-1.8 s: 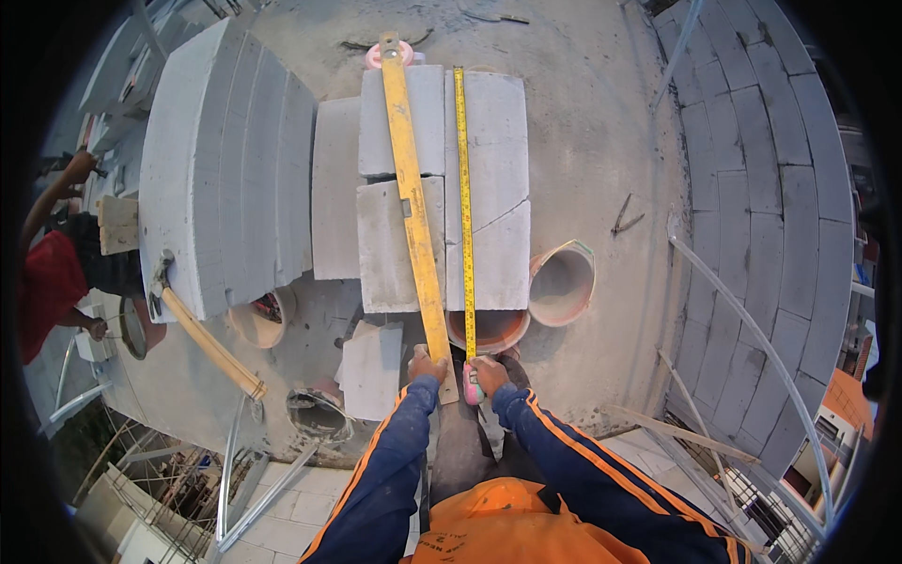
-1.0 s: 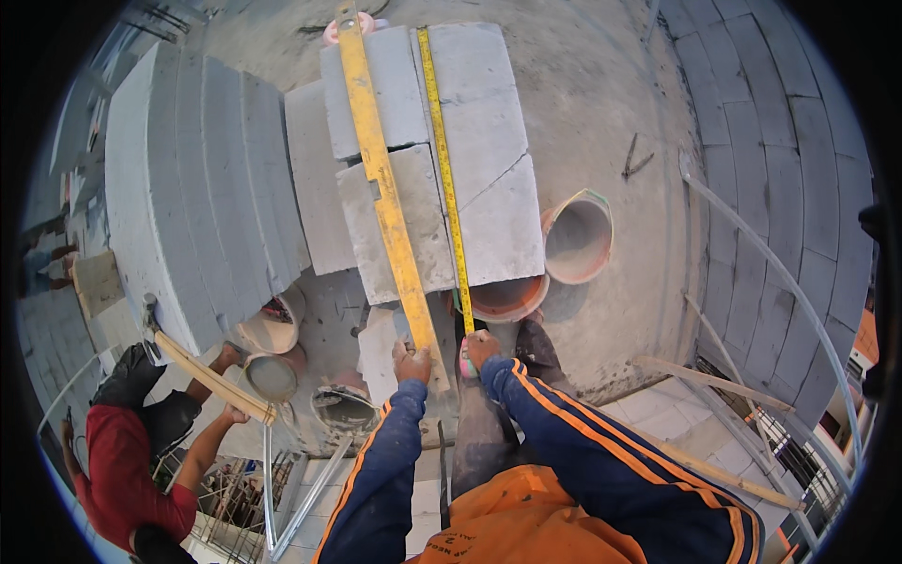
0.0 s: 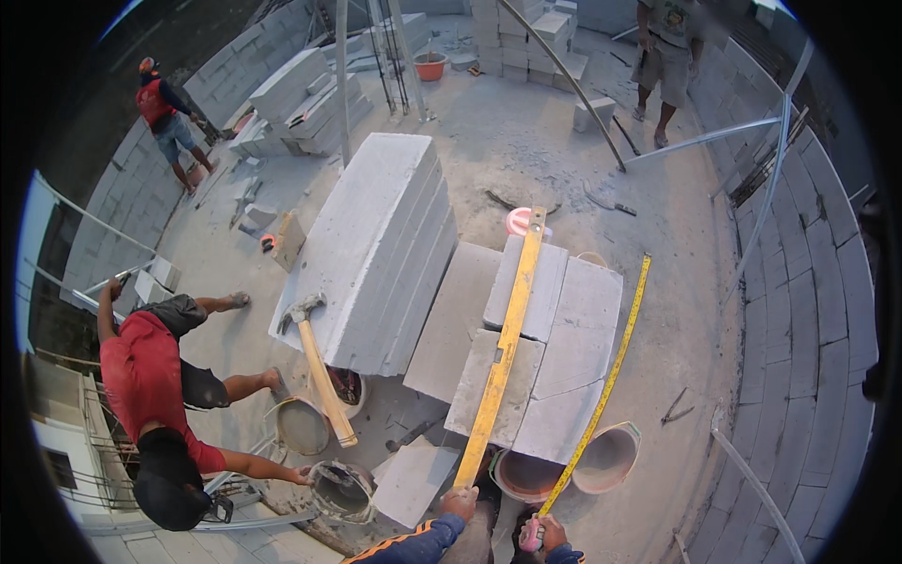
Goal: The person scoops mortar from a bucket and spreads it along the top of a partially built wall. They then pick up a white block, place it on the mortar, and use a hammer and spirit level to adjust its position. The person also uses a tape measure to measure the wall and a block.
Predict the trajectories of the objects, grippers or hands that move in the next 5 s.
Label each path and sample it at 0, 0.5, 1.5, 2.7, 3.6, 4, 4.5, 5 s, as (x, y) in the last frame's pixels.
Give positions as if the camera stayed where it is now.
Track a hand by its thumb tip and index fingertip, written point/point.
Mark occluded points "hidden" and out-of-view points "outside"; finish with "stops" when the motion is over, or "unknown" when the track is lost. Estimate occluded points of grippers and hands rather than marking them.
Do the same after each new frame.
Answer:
pink tape measure with yellow blade: (531, 533) (530, 558) outside (229, 546) (195, 517) (206, 509) (186, 474) (152, 388)
yellow spirit level: (505, 352) (495, 373) (495, 373) (495, 373) (495, 373) (495, 373) (495, 373) hidden
left hand: (475, 494)/(470, 495) (542, 536)/(539, 528) outside (222, 533)/(231, 527) (194, 508)/(200, 508) (201, 495)/(206, 499) (181, 460)/(185, 461) (164, 380)/(169, 384)
right hand: (541, 517)/(536, 516) (530, 542)/(529, 542) outside (234, 498)/(242, 503) (196, 470)/(204, 475) (177, 461)/(179, 463) (169, 412)/(174, 411) (156, 311)/(162, 312)

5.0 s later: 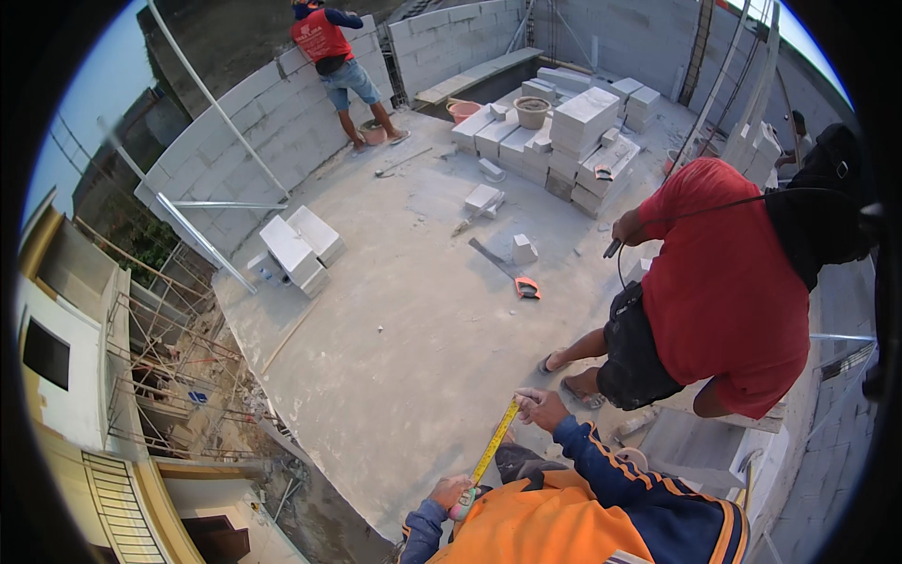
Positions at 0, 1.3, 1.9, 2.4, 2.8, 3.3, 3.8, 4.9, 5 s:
pink tape measure with yellow blade: (464, 502) (526, 238) (572, 199) (574, 150) (572, 131) (604, 121) (602, 112) (558, 133) (557, 133)
left hand: (470, 484)/(475, 487) (535, 241)/(537, 250) (583, 196)/(586, 203) (585, 152)/(585, 158) (583, 134)/(582, 139) (604, 131)/(606, 136) (599, 122)/(601, 130) (559, 127)/(559, 133) (558, 127)/(558, 133)
right hand: (519, 398)/(516, 395) (631, 223)/(630, 224) (653, 194)/(656, 190) (642, 145)/(643, 140) (633, 136)/(635, 133) (632, 114)/(630, 113) (624, 103)/(623, 102) (595, 102)/(593, 101) (595, 103)/(593, 101)

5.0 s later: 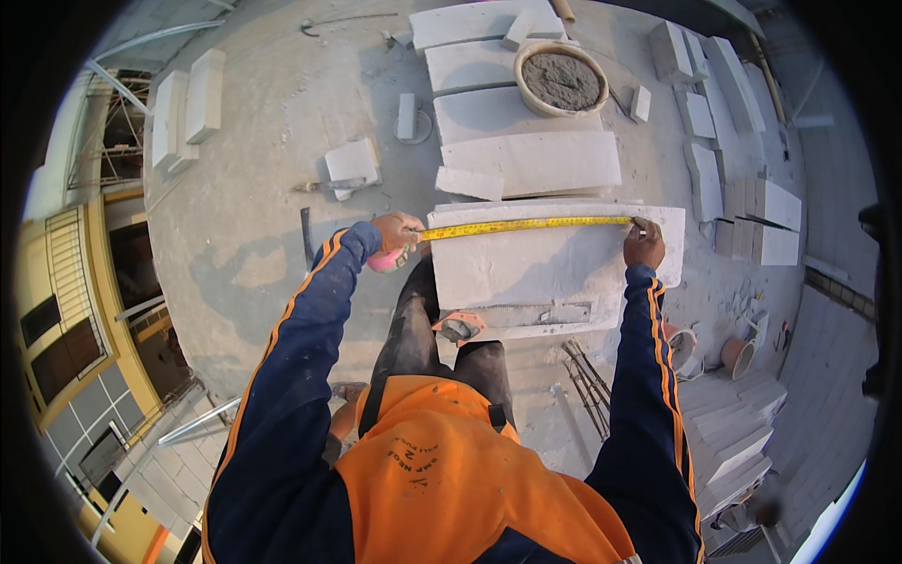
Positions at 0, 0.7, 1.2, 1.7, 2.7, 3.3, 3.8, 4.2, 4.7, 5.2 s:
pink tape measure with yellow blade: (390, 257) (391, 250) (392, 247) (393, 250) (401, 338) (457, 367) (479, 369) (489, 375) (488, 313) (512, 170)
left hand: (420, 239)/(422, 237) (420, 228)/(420, 227) (420, 226)/(415, 228) (414, 227)/(406, 232) (426, 325)/(421, 324) (483, 366)/(485, 357) (482, 340)/(474, 334) (479, 342)/(471, 325) (452, 300)/(449, 297) (450, 302)/(434, 284)
right hand: (635, 227)/(636, 220) (628, 224)/(629, 217) (628, 223)/(629, 216) (626, 219)/(626, 214) (606, 331)/(603, 324) (523, 358)/(524, 351) (468, 374)/(484, 353) (482, 374)/(489, 359) (487, 307)/(502, 291) (509, 166)/(531, 165)

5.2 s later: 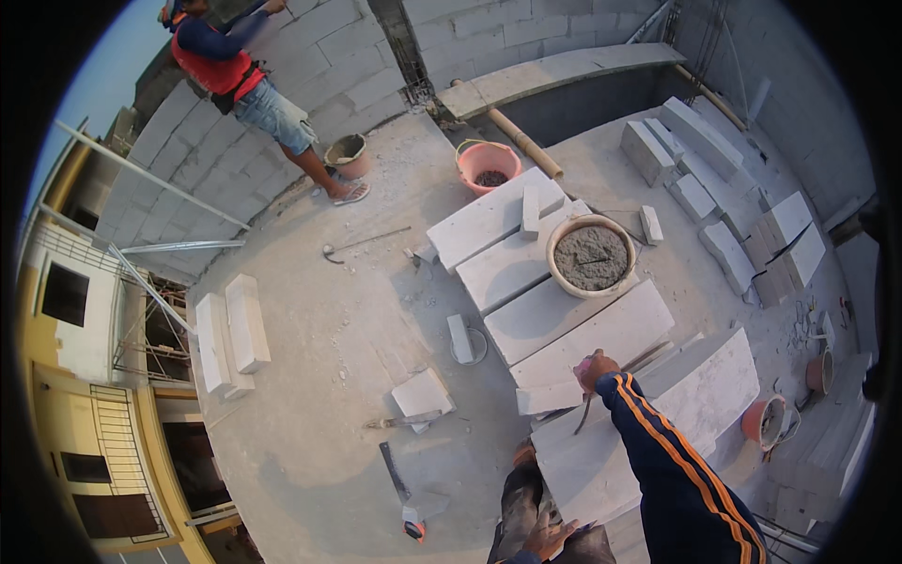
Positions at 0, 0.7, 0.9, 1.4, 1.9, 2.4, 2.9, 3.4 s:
pink tape measure with yellow blade: (585, 372) (604, 339) (604, 339) (604, 339) (604, 339) hidden hidden hidden
long white block: (648, 430) (648, 430) (648, 430) (649, 456) (639, 454) (665, 436) (664, 451) (666, 446)
hand saw with orange handle: (645, 492) (645, 492) (645, 492) (645, 492) (645, 492) (645, 492) (571, 509) (630, 559)
left hand: (573, 520)/(548, 504) (545, 456)/(522, 449) (550, 454)/(527, 449) (562, 444)/(536, 444) (614, 356)/(577, 348) (629, 372)/(630, 331) (651, 431)/(670, 397) (653, 426)/(670, 394)
right hand: (582, 370)/(598, 358) (660, 299)/(670, 287) (724, 321)/(737, 319) (737, 409)/(742, 418) (697, 502)/(693, 518) (704, 504)/(705, 504) (559, 515)/(555, 527) outside

